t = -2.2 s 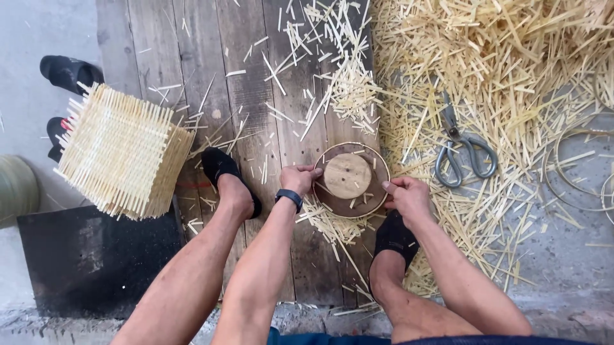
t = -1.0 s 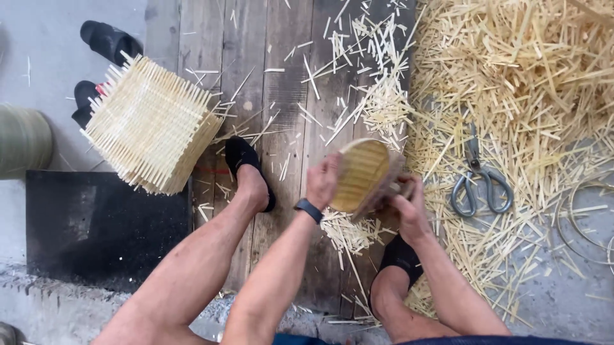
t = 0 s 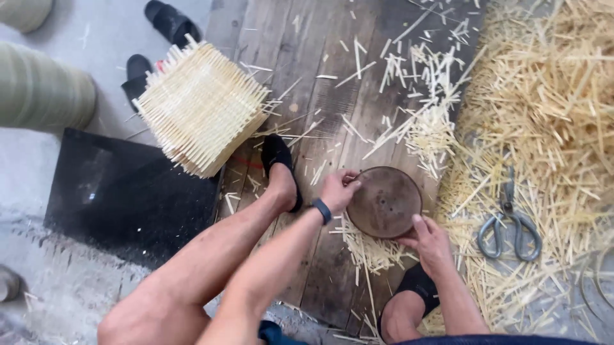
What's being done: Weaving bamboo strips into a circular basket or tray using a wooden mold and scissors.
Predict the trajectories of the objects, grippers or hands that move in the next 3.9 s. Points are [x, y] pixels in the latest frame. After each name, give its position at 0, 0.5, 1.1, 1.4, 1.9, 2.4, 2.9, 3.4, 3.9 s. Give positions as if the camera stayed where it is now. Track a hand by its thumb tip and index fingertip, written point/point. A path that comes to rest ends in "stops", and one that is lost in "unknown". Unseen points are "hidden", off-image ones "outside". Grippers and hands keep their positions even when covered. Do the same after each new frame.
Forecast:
woven bamboo mat: [200, 105] [238, 71] [383, 198] [379, 194] [371, 193] stops
bamboo hoop: outside outside outside outside outside [588, 286] [316, 297] [309, 196] [320, 225]
left hand: [359, 185]/[357, 175] [236, 95]/[238, 86] [344, 188]/[330, 170] [335, 187]/[333, 182] [325, 165]/[305, 152] [484, 196]/[484, 176] [387, 145]/[381, 197] [326, 130]/[339, 146] [359, 147]/[343, 159]
right hand: [423, 218]/[410, 217] [432, 215]/[436, 212] [412, 212]/[413, 206] [411, 211]/[414, 209] [582, 284]/[599, 278] [532, 228]/[525, 219] [388, 205]/[390, 195] [463, 167]/[432, 170] [433, 170]/[443, 197]

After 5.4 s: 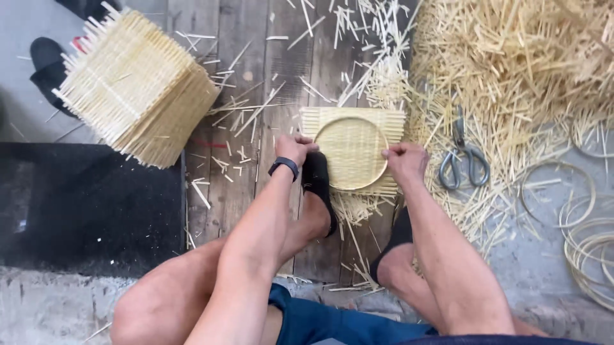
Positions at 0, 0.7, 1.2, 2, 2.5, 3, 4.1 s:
round wooden mold: hidden hidden hidden hidden [351, 126] [364, 132] [373, 141]
metal scissors: [461, 152] [461, 152] [461, 152] [461, 152] [461, 152] [473, 156] [445, 137]
woven bamboo mat: [352, 151] [352, 135] [355, 133] [344, 163] [366, 125] [377, 128] [383, 135]
bamboo hoop: [350, 153] [350, 137] [348, 130] [342, 162] hidden hidden hidden
left hand: [316, 147]/[309, 142] [349, 115]/[348, 103] [347, 107]/[350, 104] [346, 121]/[339, 127] [352, 146]/[356, 132] [384, 141]/[355, 107] [385, 160]/[381, 120]
right hand: [385, 152]/[391, 150] [350, 171]/[351, 187] [346, 173]/[350, 182] [396, 127]/[398, 126] [484, 175]/[486, 174] [440, 189]/[458, 181] [414, 168]/[431, 157]

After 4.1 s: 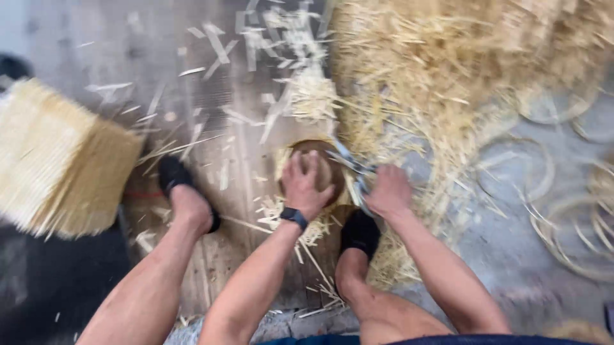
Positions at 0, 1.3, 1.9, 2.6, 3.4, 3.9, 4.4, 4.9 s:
metal scissors: [359, 173] [370, 166] [364, 162] [371, 163] [369, 164] [371, 163] [362, 160] [416, 145]
left hand: [333, 188]/[315, 151] [326, 192]/[314, 147] [320, 198]/[323, 149] [325, 199]/[320, 155] [326, 195]/[317, 151] [324, 196]/[324, 155] [322, 201]/[325, 155] [318, 172]/[294, 154]
right hand: [366, 187]/[381, 172] [379, 171]/[388, 163] [372, 174]/[387, 162] [377, 172]/[388, 166] [378, 171]/[388, 165] [375, 172]/[389, 160] [371, 173]/[388, 157] [400, 170]/[424, 156]

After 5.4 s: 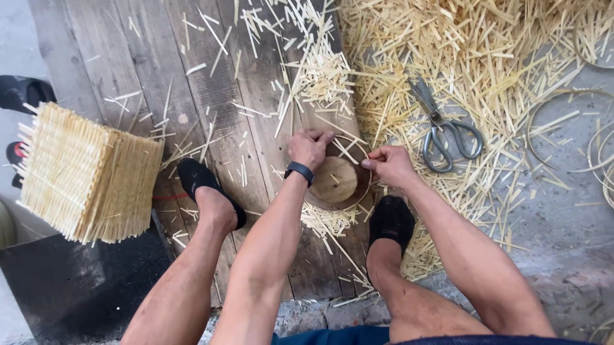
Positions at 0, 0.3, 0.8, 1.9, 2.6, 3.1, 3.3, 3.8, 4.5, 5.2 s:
round wooden mold: [336, 177] [336, 181] [338, 183] [351, 175] [380, 186] [336, 160] [340, 159] [344, 155] [338, 157] hidden
woven bamboo mat: [335, 171] [335, 176] [338, 182] [345, 165] [228, 72] hidden hidden hidden hidden hidden
woven bamboo mat: hidden hidden hidden [81, 190] [81, 190] [81, 190] [81, 190] [85, 168] [109, 178] [333, 157]
left hand: [334, 135]/[326, 133] [324, 138]/[317, 136] [306, 180]/[306, 182] [325, 174]/[327, 162] [259, 150]/[262, 147] [279, 161]/[269, 152] [161, 162]/[128, 155] [124, 181]/[121, 184] [126, 188]/[124, 186] [314, 191]/[300, 174]
right hand: [364, 162]/[367, 159] [366, 166]/[370, 163] [370, 183]/[370, 180] [336, 200]/[368, 167] [391, 202]/[381, 172] [363, 176]/[359, 175] [359, 183]/[359, 189] [357, 183]/[359, 194] [360, 186]/[364, 190] [377, 164]/[378, 156]

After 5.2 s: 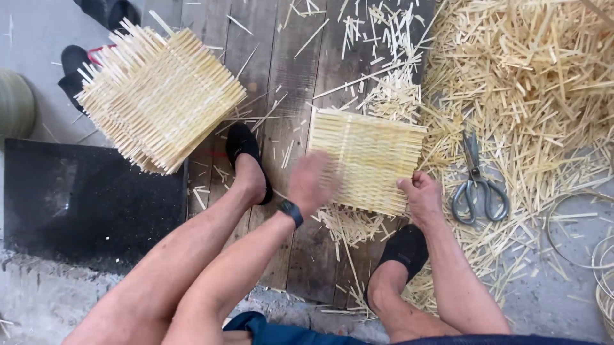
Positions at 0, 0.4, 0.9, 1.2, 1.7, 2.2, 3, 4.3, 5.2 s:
woven bamboo mat: [366, 161] [357, 162] [354, 161] [357, 158] [356, 155] [350, 153] [351, 157] [360, 160] [360, 160]
bamboo hoop: [585, 230] [585, 230] [585, 230] [585, 230] [585, 230] [585, 230] [552, 232] [365, 279] [342, 157]
left hand: [338, 185]/[332, 164] [324, 161]/[317, 153] [323, 165]/[315, 156] [339, 176]/[338, 137] [347, 195]/[370, 164] [342, 200]/[363, 162] [351, 202]/[365, 165] [377, 139]/[379, 192] [312, 109]/[316, 125]
right hand: [399, 182]/[401, 176] [393, 181]/[398, 177] [391, 178]/[398, 176] [392, 177]/[398, 177] [393, 177]/[397, 176] [530, 237]/[546, 234] [516, 245]/[518, 246] [384, 191]/[383, 188] [424, 134]/[418, 129]

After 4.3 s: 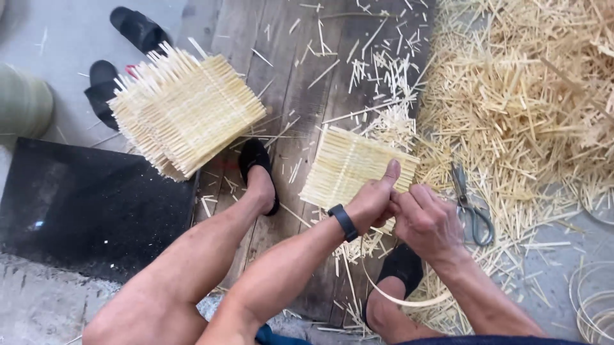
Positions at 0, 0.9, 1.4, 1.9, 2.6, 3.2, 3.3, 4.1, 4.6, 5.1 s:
woven bamboo mat: [357, 172] [357, 172] [357, 172] [357, 172] [357, 172] [357, 172] [373, 187] [368, 178] [373, 178] [375, 173]
bamboo hoop: [408, 259] [380, 166] [372, 185] [377, 185] [374, 192] [374, 194] [376, 193] [372, 170] [376, 171] hidden
left hand: [393, 161]/[392, 206] [337, 132]/[339, 145] [337, 172]/[334, 168] [336, 177]/[330, 173] [333, 182]/[327, 177] [345, 175]/[339, 169] [363, 161]/[360, 154] [371, 152]/[372, 152] [372, 146]/[367, 151] [369, 187]/[374, 176]
right hand: [399, 204]/[399, 201] [432, 160]/[425, 157] [403, 192]/[405, 188] [405, 187]/[408, 185] [404, 192]/[409, 189] [403, 197]/[410, 194] [392, 199]/[400, 200] [377, 161]/[381, 154] [395, 146]/[390, 147] [530, 226]/[533, 231]

